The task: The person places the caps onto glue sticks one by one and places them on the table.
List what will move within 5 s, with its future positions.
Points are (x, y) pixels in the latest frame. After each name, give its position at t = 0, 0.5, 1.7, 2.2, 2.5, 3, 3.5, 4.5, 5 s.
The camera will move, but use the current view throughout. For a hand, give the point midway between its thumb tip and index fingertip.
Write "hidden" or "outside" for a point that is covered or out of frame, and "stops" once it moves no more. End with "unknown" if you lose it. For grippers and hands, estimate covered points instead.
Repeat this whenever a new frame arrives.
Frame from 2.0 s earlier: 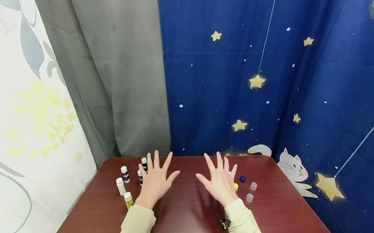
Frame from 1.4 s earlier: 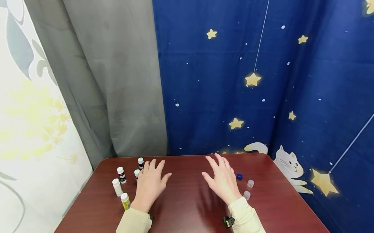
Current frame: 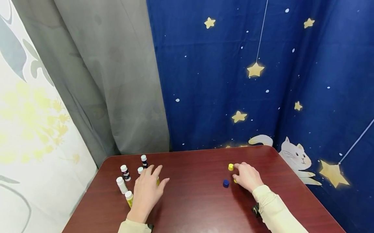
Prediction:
yellow glue stick: (158, 182) (158, 182) (157, 180) (157, 180) (157, 180) (157, 179) (155, 172) (157, 165) (161, 165)
yellow cap: (236, 181) (237, 178) (236, 173) (235, 173) (234, 174) (234, 174) (234, 171) (229, 162) (225, 159)
left hand: (161, 173) (156, 174) (152, 172) (154, 178) (154, 178) (154, 177) (153, 171) (156, 162) (160, 164)
right hand: (231, 172) (231, 178) (232, 173) (231, 174) (230, 174) (230, 174) (230, 172) (225, 163) (221, 159)

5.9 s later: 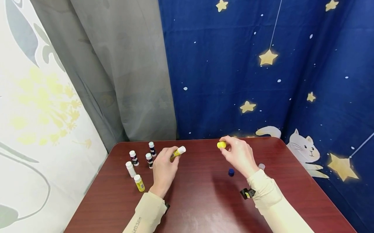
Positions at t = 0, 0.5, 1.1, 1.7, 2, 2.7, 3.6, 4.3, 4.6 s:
yellow glue stick: (178, 153) (182, 153) (185, 153) (189, 154) (190, 155) (191, 156) (191, 158) stops
yellow cap: (221, 145) (214, 145) (209, 146) (204, 149) (202, 150) (200, 153) (198, 155) stops
left hand: (176, 152) (179, 153) (182, 154) (186, 155) (186, 156) (189, 158) stops
right hand: (217, 146) (210, 146) (204, 147) (200, 150) (198, 151) (196, 154) (193, 157) stops

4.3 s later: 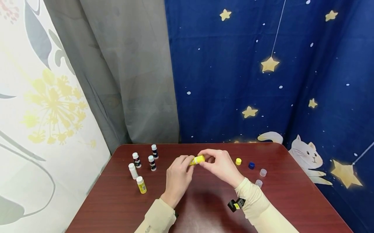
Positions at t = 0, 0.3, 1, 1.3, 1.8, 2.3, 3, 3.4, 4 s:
yellow glue stick: (194, 162) (194, 162) (194, 162) (194, 163) (193, 164) (191, 164) (198, 154) (211, 146) (233, 143)
yellow cap: (200, 159) (201, 159) (199, 160) (198, 161) (199, 161) (198, 160) (207, 150) (221, 142) (241, 139)
left hand: (192, 162) (192, 162) (191, 163) (191, 163) (191, 164) (189, 164) (187, 162) stops
right hand: (196, 161) (196, 161) (194, 161) (194, 162) (194, 163) (192, 162) (202, 151) (216, 144) (236, 141)

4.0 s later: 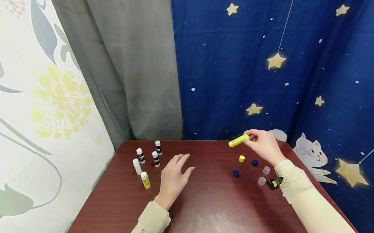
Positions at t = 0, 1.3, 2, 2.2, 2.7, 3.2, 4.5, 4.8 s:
yellow glue stick: (237, 141) (281, 143) (296, 152) (299, 156) (299, 161) stops
yellow cap: (245, 137) (288, 138) (301, 146) (304, 150) (303, 154) (302, 154) hidden (304, 154)
right hand: (241, 139) (284, 139) (298, 146) (301, 150) (301, 155) (300, 155) (266, 133) (251, 135)

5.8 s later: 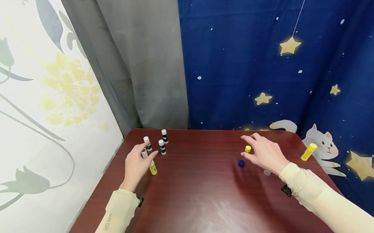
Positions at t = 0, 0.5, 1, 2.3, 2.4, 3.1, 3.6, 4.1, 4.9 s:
yellow glue stick: (153, 168) (153, 168) (154, 167) (152, 155) (154, 152) (163, 143) (171, 139) (181, 142) (181, 144)
left hand: (150, 147) (150, 160) (150, 166) (149, 153) (150, 151) (159, 141) (167, 138) (177, 142) (180, 145)
right hand: (239, 147) (239, 150) (242, 152) (245, 154) (245, 153) (245, 152) (245, 152) (247, 148) (244, 148)

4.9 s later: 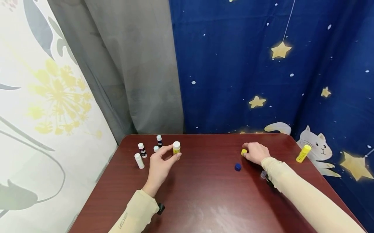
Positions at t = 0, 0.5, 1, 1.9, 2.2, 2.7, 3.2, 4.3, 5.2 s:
yellow glue stick: (176, 150) (177, 150) (176, 146) (177, 145) (179, 145) (181, 147) (183, 149) (187, 151) (190, 153)
yellow cap: (244, 152) (244, 152) (243, 145) (236, 135) (232, 134) (225, 137) (215, 139) (203, 144) (200, 148)
left hand: (175, 150) (174, 151) (174, 147) (176, 145) (177, 145) (179, 147) (181, 148) (187, 150) (189, 153)
right hand: (240, 151) (240, 152) (239, 145) (232, 135) (228, 134) (220, 137) (211, 140) (199, 145) (197, 149)

